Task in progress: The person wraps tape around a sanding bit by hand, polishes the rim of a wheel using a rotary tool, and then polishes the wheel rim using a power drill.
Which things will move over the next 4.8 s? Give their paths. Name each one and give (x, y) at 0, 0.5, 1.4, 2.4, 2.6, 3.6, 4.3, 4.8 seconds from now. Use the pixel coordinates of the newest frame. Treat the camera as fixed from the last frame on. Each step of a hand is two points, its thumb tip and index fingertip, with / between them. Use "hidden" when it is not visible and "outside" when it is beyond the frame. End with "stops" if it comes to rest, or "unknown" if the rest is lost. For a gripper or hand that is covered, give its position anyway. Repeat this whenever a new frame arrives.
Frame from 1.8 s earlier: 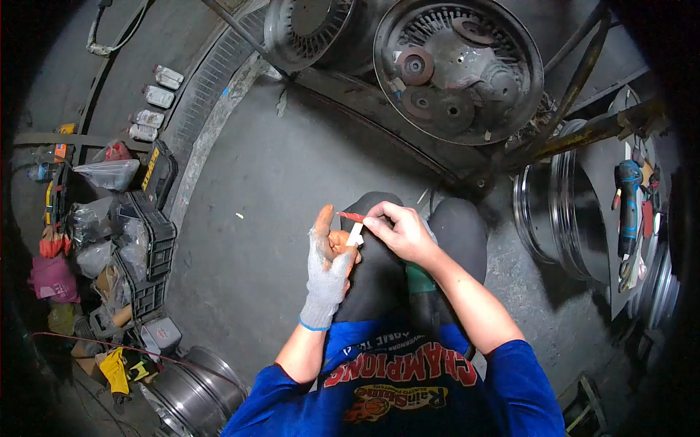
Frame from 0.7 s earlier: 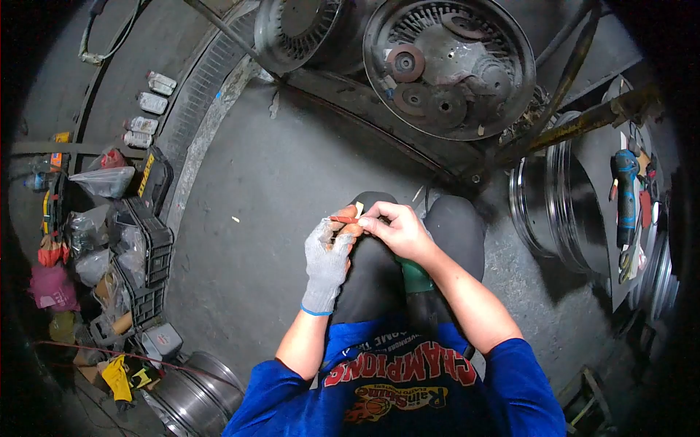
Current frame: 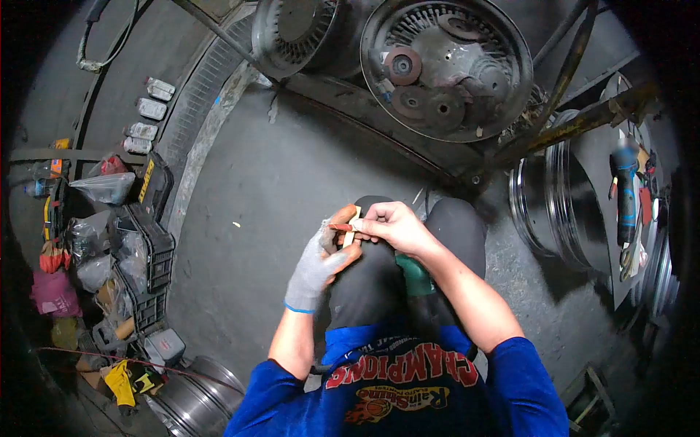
green angle grinder with long sanding bit: (413, 270) (420, 259) (423, 249) (417, 273) (415, 266) (415, 261) (416, 269) (417, 275)
thin roll of masking tape: (351, 226) (354, 200) (345, 232) (339, 220) (341, 216) (342, 217) (334, 227) (336, 223)
left hand: (354, 240)/(349, 209) (309, 164)/(364, 169) (343, 235)/(351, 238) (351, 238)/(346, 218) (347, 238)/(346, 219) (353, 235)/(355, 227) (349, 246)/(345, 242) (340, 243)/(335, 234)
right hand: (355, 223)/(364, 234) (351, 228)/(358, 231) (360, 231)/(364, 220) (353, 247)/(359, 235) (360, 238)/(361, 234) (361, 235)/(360, 231) (354, 236)/(358, 231) (346, 236)/(351, 231)

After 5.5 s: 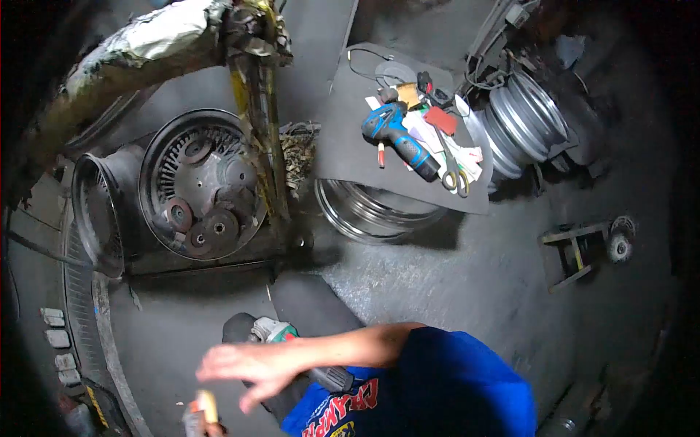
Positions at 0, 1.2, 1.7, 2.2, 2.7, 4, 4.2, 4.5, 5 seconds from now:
green angle grinder with long sanding bit: (282, 336) (266, 381) hidden hidden hidden hidden hidden hidden hidden
thin roll of masking tape: (207, 408) (444, 128) (444, 128) (444, 128) (444, 128) hidden hidden hidden hidden
left hand: (211, 421)/(205, 411) (215, 372)/(212, 360) unknown
right hand: (247, 412)/(205, 378) (236, 379)/(245, 367) unknown

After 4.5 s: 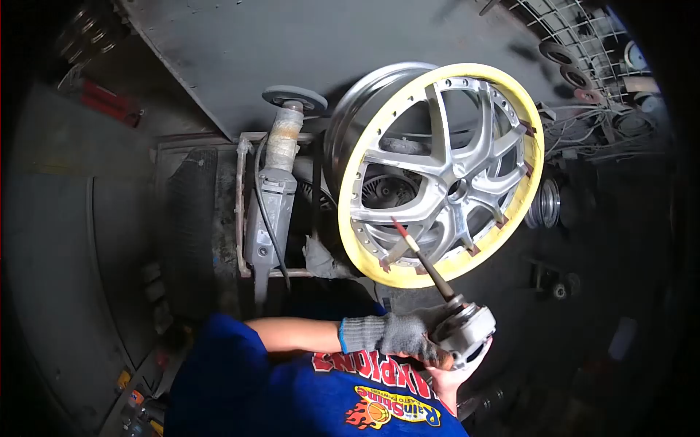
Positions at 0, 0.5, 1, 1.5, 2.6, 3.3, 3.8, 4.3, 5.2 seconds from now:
green angle grinder with long sanding bit: (462, 331) (434, 337) (406, 319) (398, 315) (394, 313) (397, 316) (393, 321) (390, 326) (396, 321)
left hand: (447, 366)/(477, 317) (410, 377)/(453, 319) (378, 333)/(423, 305) (368, 326)/(418, 303) (363, 320)/(409, 295) (368, 319)/(409, 295) (364, 327)/(410, 301) (360, 335)/(407, 306) (364, 326)/(409, 302)
right hand: (413, 379)/(475, 323) (395, 386)/(450, 313) (375, 357)/(421, 298) (372, 353)/(415, 296) (364, 351)/(410, 293) (367, 354)/(410, 296) (364, 356)/(410, 298) (362, 366)/(405, 304) (365, 358)/(410, 301)

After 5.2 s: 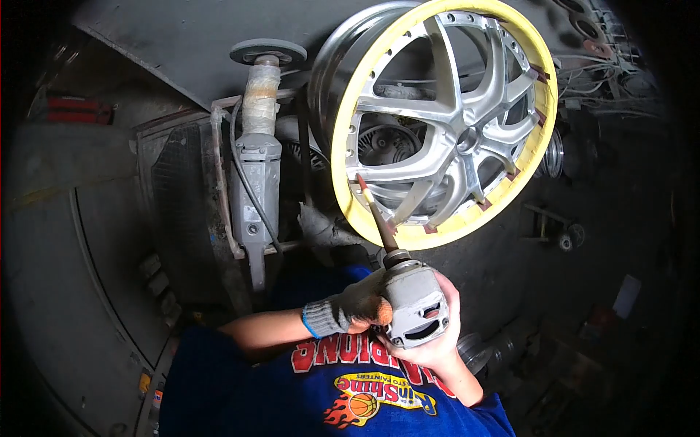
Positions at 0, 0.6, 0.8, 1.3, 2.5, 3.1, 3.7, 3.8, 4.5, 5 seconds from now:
green angle grinder with long sanding bit: (413, 302) (410, 296) (408, 295) (412, 290) (407, 301) (418, 321) (360, 203) (346, 195) (324, 226) (441, 297)
silver alloy wheel with yellow-taped rim: (457, 133) (457, 133) (457, 133) (457, 133) (457, 133) (457, 133) (411, 131) (406, 132) (436, 130) (457, 131)
left hand: (378, 319)/(425, 275) (374, 312)/(421, 268) (373, 311)/(420, 267) (378, 302)/(422, 264) (371, 313)/(420, 274) (411, 389)/(463, 329) (371, 256)/(328, 135) (345, 242)/(326, 147) (331, 259)/(317, 196) (479, 382)/(495, 279)
right hand: (381, 343)/(426, 275) (381, 341)/(425, 270) (381, 339)/(423, 267) (384, 330)/(426, 263) (383, 343)/(423, 273) (419, 383)/(467, 270) (551, 156)/(534, 153) (545, 154)/(531, 154) (571, 126)/(572, 122) (423, 340)/(413, 266)

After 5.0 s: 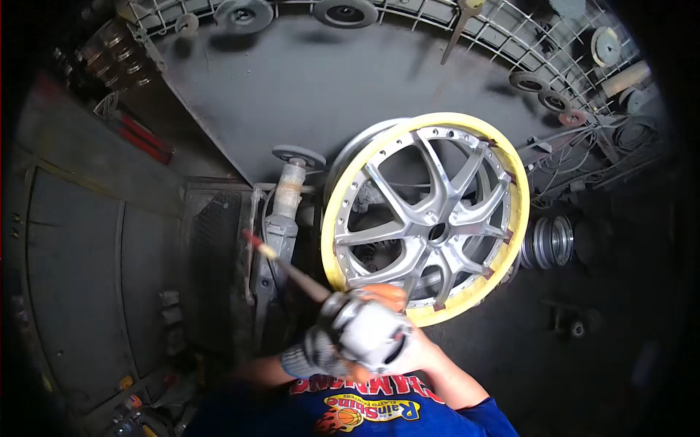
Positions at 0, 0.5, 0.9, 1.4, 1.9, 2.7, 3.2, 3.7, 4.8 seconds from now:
green angle grinder with long sanding bit: (366, 331) (408, 364) (371, 339) (361, 327) (352, 328) (349, 331) (354, 329) (353, 324) (359, 317)
left hand: (371, 386)/(391, 313) (363, 397)/(431, 345) (329, 320)/(397, 323) (317, 299)/(385, 308) (310, 299)/(380, 311) (304, 303)/(372, 309) (304, 298)/(369, 306) (310, 288)/(383, 315) (315, 278)/(389, 310)
right hand: (365, 377)/(360, 316) (383, 395)/(396, 354) (353, 378)/(372, 334) (347, 374)/(369, 329) (338, 376)/(364, 330) (335, 379)/(359, 335) (335, 374)/(359, 331) (336, 369)/(361, 325) (342, 364)/(366, 316)

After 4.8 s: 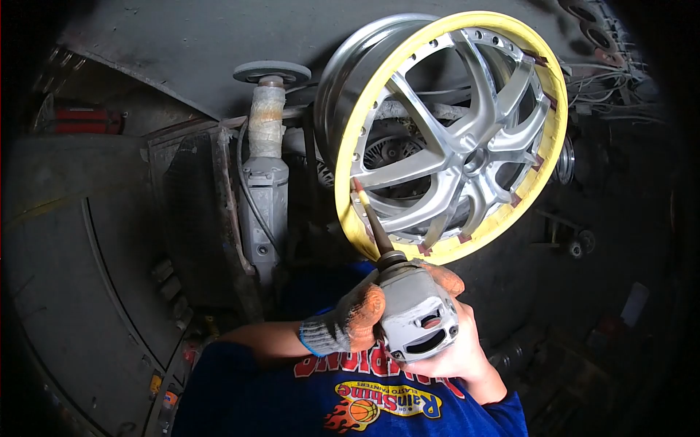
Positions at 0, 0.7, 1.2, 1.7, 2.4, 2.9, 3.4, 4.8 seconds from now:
green angle grinder with long sanding bit: (416, 309) (422, 304) (424, 313) (423, 304) (416, 306) (409, 308) (395, 310) (453, 279)
left hand: (361, 290)/(449, 289) (374, 293)/(452, 272) (373, 298)/(454, 288) (376, 293)/(453, 278) (360, 288)/(448, 281) (353, 312)/(444, 281) (360, 344)/(451, 280) (376, 255)/(475, 258)
right hand: (398, 364)/(415, 295) (405, 360)/(417, 296) (408, 368)/(419, 300) (406, 358)/(417, 295) (400, 358)/(416, 290) (399, 361)/(415, 291) (401, 363)/(429, 309) (434, 340)/(438, 290)

